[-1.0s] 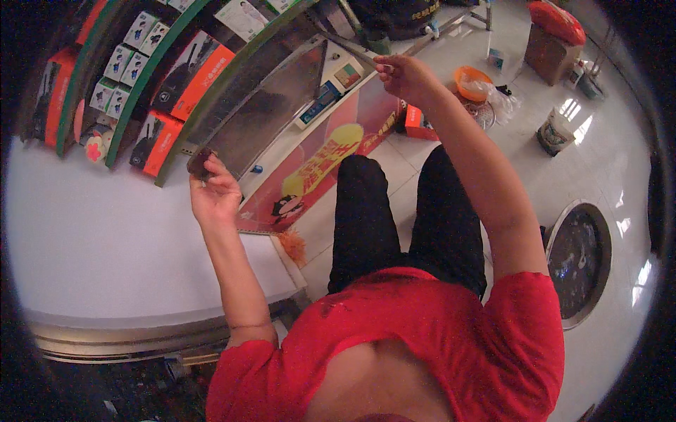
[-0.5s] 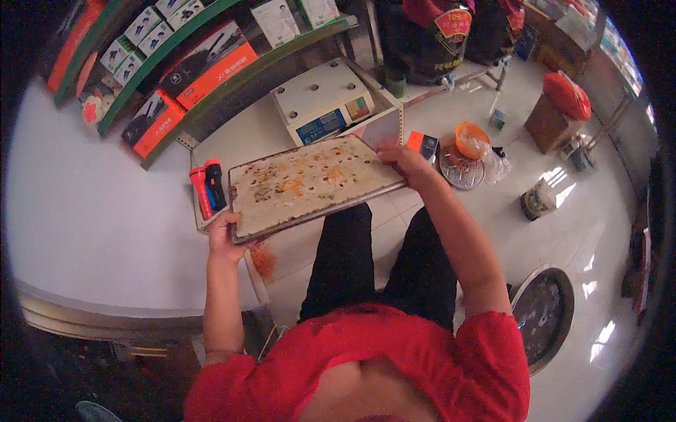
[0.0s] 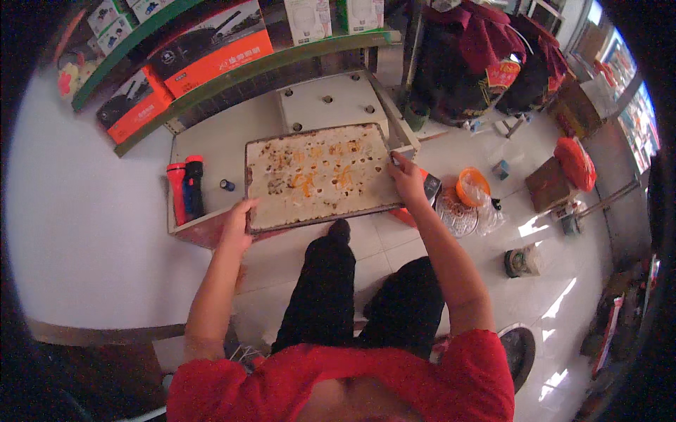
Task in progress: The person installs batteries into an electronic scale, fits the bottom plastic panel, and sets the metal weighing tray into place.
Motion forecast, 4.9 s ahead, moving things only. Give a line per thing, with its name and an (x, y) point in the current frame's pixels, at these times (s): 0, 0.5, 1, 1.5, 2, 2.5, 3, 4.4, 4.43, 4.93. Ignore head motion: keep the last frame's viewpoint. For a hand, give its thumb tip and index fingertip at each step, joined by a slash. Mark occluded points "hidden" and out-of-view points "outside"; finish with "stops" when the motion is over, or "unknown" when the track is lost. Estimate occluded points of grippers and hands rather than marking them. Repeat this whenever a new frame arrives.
rust-stained metal weighing tray: (320, 175) (329, 110) (332, 88) (376, 137) (383, 149) (352, 163) (333, 105) (283, 82) (282, 83) (254, 97)
left hand: (255, 200)/(260, 197) (272, 129)/(276, 133) (270, 108)/(273, 110) (336, 171)/(338, 174) (327, 129)/(317, 100) (296, 151)/(300, 149) (271, 101)/(276, 108) (253, 81)/(254, 82) (253, 81)/(254, 82) (229, 85)/(237, 88)
right hand: (392, 164)/(395, 153) (391, 98)/(391, 92) (408, 78)/(394, 74) (445, 136)/(431, 132) (414, 98)/(403, 106) (420, 112)/(417, 108) (403, 100)/(398, 104) (387, 63)/(387, 73) (388, 63)/(388, 73) (383, 66)/(374, 75)

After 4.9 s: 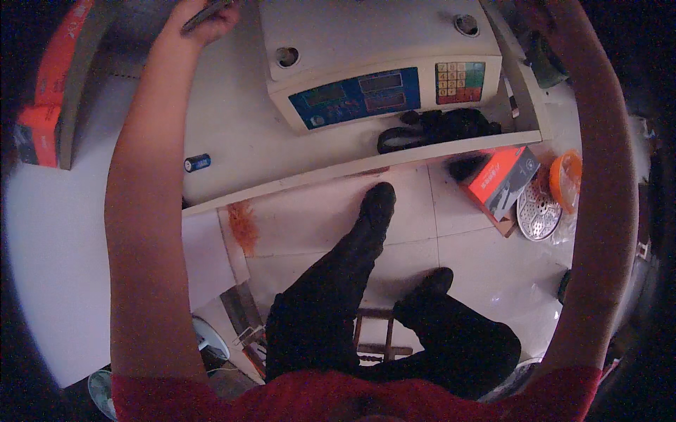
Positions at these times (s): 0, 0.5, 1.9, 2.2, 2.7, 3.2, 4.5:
rust-stained metal weighing tray: (209, 12) (290, 1) (410, 5) (402, 6) outside outside (559, 135)
left hand: outside (231, 25)/(234, 2) (261, 19)/(269, 18) (268, 15)/(272, 13) (270, 30)/(283, 32) (283, 33)/(295, 32) (319, 303)/(301, 206)
right hand: outside outside (492, 29)/(493, 14) (496, 29)/(499, 17) (511, 51)/(501, 57) (521, 40)/(507, 40) (410, 360)/(410, 356)

